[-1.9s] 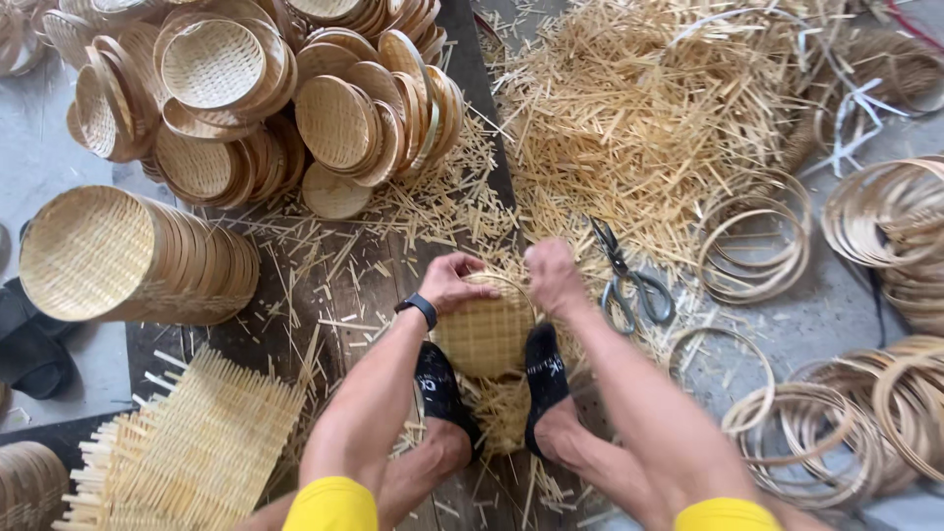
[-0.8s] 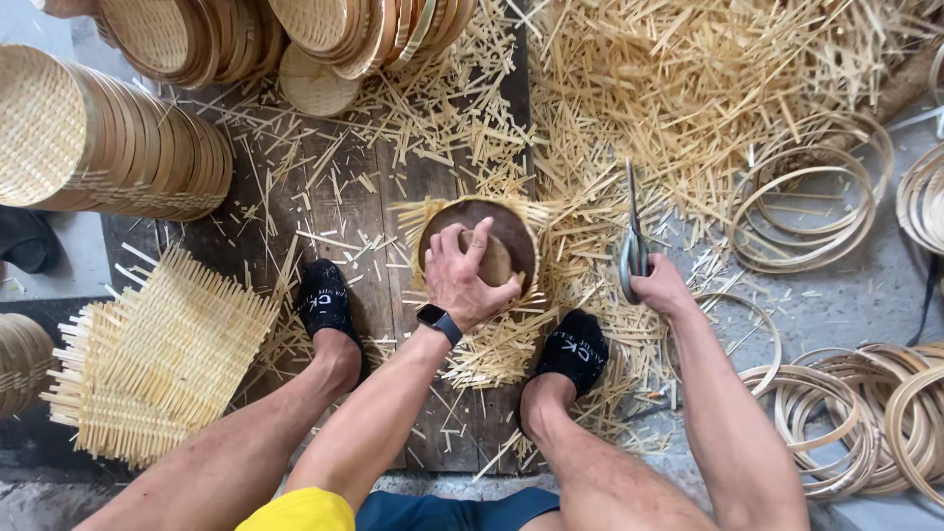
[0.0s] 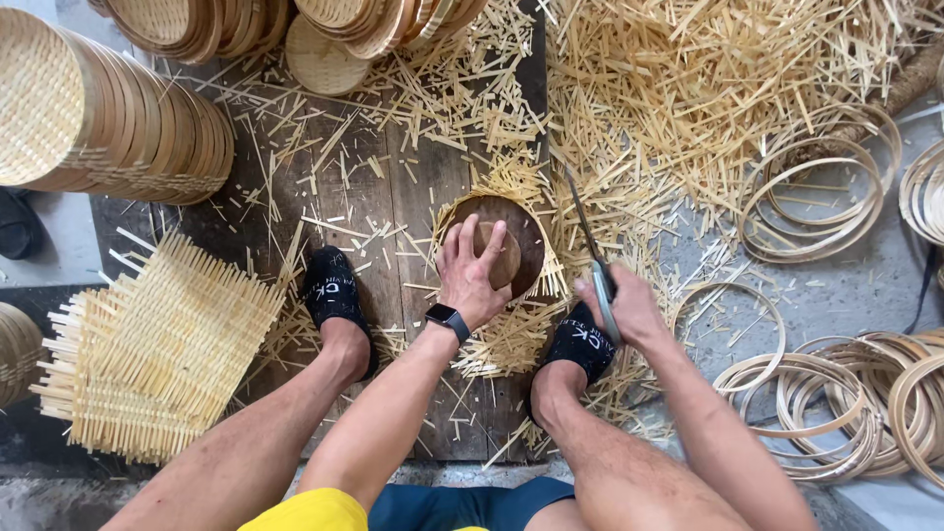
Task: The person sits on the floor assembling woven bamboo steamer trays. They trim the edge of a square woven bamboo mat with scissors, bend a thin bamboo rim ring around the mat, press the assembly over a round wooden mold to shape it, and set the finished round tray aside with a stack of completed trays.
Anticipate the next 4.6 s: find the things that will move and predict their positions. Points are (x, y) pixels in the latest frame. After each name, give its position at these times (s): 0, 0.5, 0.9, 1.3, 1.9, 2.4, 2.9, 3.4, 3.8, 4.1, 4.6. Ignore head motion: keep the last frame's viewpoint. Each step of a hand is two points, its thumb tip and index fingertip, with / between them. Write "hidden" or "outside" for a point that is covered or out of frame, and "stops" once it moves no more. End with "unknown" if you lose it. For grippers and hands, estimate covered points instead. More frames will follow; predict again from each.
large grey-handled scissors: (596, 263) (596, 252) (587, 246) (598, 236) (572, 232) (562, 233) (572, 235) (574, 236) (571, 236) (569, 234) (576, 230)
left hand: (507, 295)/(504, 225) (520, 294)/(520, 234) (500, 299)/(522, 244) (512, 284)/(489, 217) (515, 281)/(491, 214) (491, 299)/(513, 232) (500, 296)/(507, 229) (526, 284)/(497, 216) (519, 285)/(499, 217) (508, 294)/(512, 227) (518, 290)/(501, 217)
right hand: (579, 285)/(602, 293) (611, 260)/(630, 255) (613, 250)/(626, 249) (609, 246)/(633, 248) (592, 254)/(614, 239) (588, 246)/(608, 234) (601, 243)/(613, 237) (590, 250)/(611, 236) (595, 250)/(612, 242) (595, 241)/(611, 238) (605, 235)/(617, 234)

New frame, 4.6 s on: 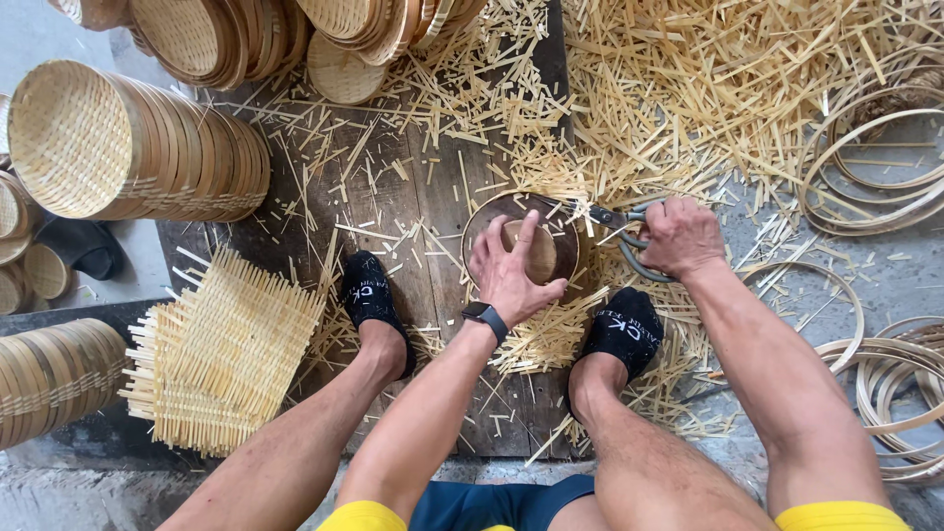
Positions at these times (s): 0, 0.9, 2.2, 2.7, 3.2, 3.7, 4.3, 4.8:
large grey-handled scissors: (614, 221) (651, 215) (690, 182) stops
round dark wooden mold: (521, 246) (521, 254) (536, 271) (543, 246) (551, 247) (566, 258) (609, 272) (560, 225)
round woven bamboo tray: (521, 246) (521, 254) (536, 271) (543, 247) (524, 230) (520, 228) (472, 212) (60, 96)
left hand: (553, 288)/(530, 215) (525, 309)/(559, 247) (492, 260)/(481, 257) (514, 283)/(516, 281) (506, 256)/(497, 225) (481, 193)/(491, 228) (526, 243)/(526, 223) (94, 138)/(125, 135)
right hand: (646, 224)/(660, 222) (651, 222)/(683, 229) (584, 273)/(589, 274) (579, 275)/(580, 279) (576, 271)/(602, 219) (596, 254)/(577, 226) (651, 291)/(623, 261) (616, 237)/(598, 235)

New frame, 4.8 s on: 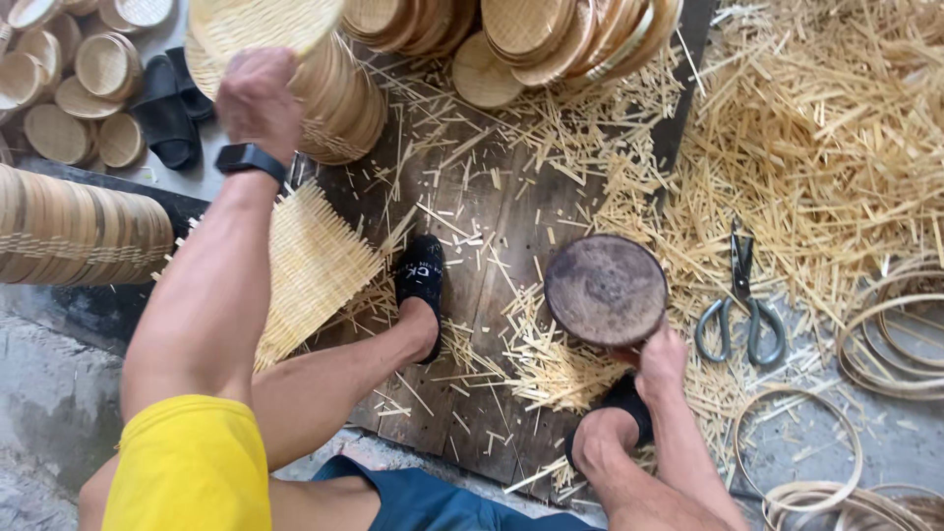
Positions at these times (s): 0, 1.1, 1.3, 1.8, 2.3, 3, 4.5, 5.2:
round dark wooden mold: (606, 291) (578, 269) (578, 269) (578, 269) hidden hidden hidden hidden
round woven bamboo tray: (265, 18) (246, 65) stops
woven bamboo mat: (307, 265) (289, 252) (295, 258) (325, 197) (584, 280) (561, 281) (582, 288) (582, 288)
thin bamboo rim ring: (798, 448) (798, 448) (798, 448) (798, 448) (798, 448) (798, 448) (709, 473) (664, 292)
left hand: (271, 61)/(294, 68) (350, 289)/(305, 221) (344, 293)/(304, 237) (329, 210)/(316, 212) (575, 341)/(582, 294) (508, 275)/(503, 259) (725, 299)/(673, 425) (597, 234)/(652, 249)
right hand: (656, 321)/(638, 312) (596, 313)/(577, 330) (597, 326)/(585, 340) (621, 321)/(605, 330) (626, 296)/(633, 286) (692, 332)/(710, 331) (749, 458)/(757, 428) (842, 305)/(766, 293)

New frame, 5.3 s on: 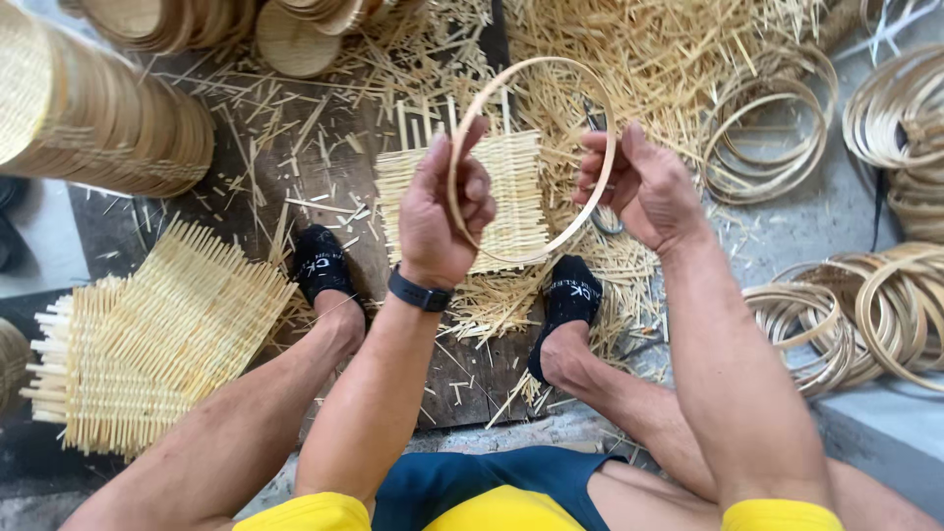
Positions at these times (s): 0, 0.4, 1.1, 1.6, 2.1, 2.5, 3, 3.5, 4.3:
thin bamboo rim ring: (533, 161) (553, 161) (514, 208) (479, 190) (471, 203) (470, 204) (474, 205) (479, 203) (477, 222)
left hand: (435, 139)/(483, 130) (465, 146)/(505, 129) (427, 145)/(420, 169) (390, 160)/(395, 168) (409, 197)/(404, 193) (410, 202)/(402, 200) (413, 204)/(405, 195) (444, 143)/(438, 124) (453, 133)/(458, 134)
right hand: (641, 124)/(591, 141) (615, 142)/(574, 154) (576, 134)/(590, 187) (540, 182)/(544, 170) (522, 192)/(519, 177) (521, 192)/(521, 178) (521, 194)/(523, 181) (461, 272)/(450, 184) (467, 135)/(467, 139)

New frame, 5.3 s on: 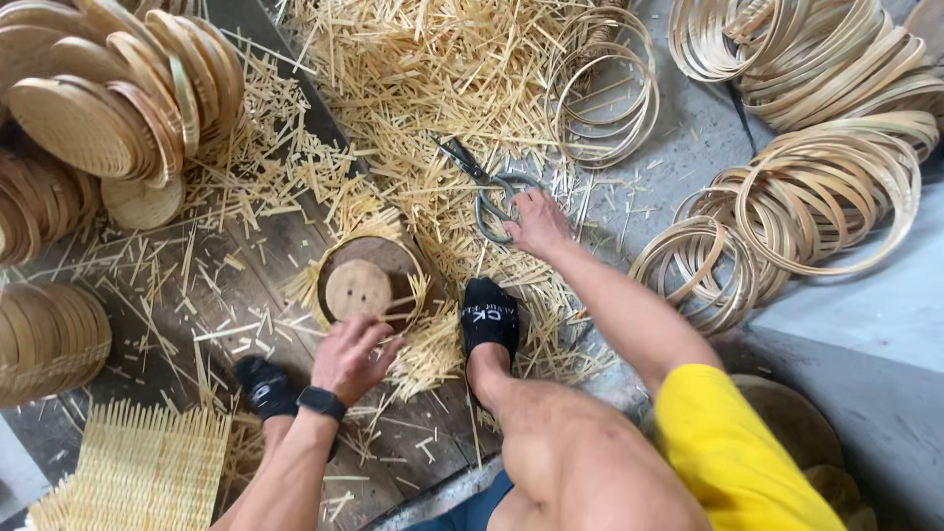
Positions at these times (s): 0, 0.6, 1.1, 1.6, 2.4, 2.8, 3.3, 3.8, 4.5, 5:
large grey-handled scissors: (487, 180) (496, 209) (439, 241) (462, 230) (453, 222) (443, 218) (426, 217) (423, 214) (434, 215) (420, 216)
round dark wooden mold: (366, 283) (365, 260) (367, 268) stops
woven bamboo mat: (366, 279) (365, 257) (366, 267) stops
left hand: (395, 339)/(385, 324) (396, 277)/(367, 237) (401, 280)/(341, 244) (402, 275)/(344, 238) (397, 296)/(374, 240) (398, 277)/(326, 250) (398, 276)/(342, 243) (391, 299)/(361, 243) (404, 284)/(340, 241) (390, 307)/(371, 243)
right hand: (498, 226)/(510, 199) (486, 248)/(512, 231) (417, 263)/(427, 278) (464, 253)/(489, 221) (470, 232)/(488, 207) (460, 228)/(481, 203) (458, 225)/(470, 199) (458, 211)/(465, 203) (467, 217)/(476, 202) (450, 226)/(460, 197)

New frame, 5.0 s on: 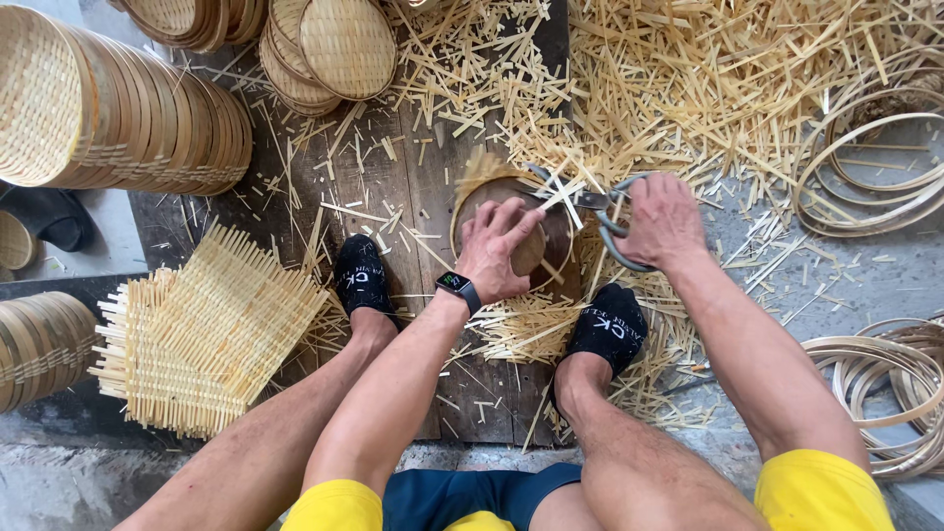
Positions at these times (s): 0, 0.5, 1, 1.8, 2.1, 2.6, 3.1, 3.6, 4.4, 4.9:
large grey-handled scissors: (597, 204) (594, 205) (608, 213) (694, 179) stops
round dark wooden mold: (513, 233) (518, 232) (514, 236) (529, 247) (533, 251) (532, 251) (534, 241) (530, 232) (609, 255) (610, 251)
woven bamboo mat: (513, 230) (518, 232) (514, 236) (529, 247) (533, 251) (532, 251) (534, 241) (530, 232) (472, 215) (482, 198)
thin bamboo rim ring: hidden hidden hidden hidden hidden hidden hidden hidden (473, 215) (484, 198)
left hand: (521, 282)/(538, 211) (536, 272)/(534, 200) (517, 282)/(546, 214) (521, 213)/(487, 187) (525, 189)/(516, 186) (479, 211)/(470, 209) (480, 237)/(483, 237) (495, 267)/(494, 250) (401, 219)/(417, 208) (452, 267)/(474, 239)
right hand: (614, 224)/(645, 201) (623, 215)/(646, 209) (632, 216)/(651, 211) (676, 220)/(719, 192) (570, 243)/(579, 236) (574, 273)/(577, 268) (589, 264)/(581, 259) (582, 261)/(579, 257) (626, 287)/(608, 238) (631, 282)/(626, 237)

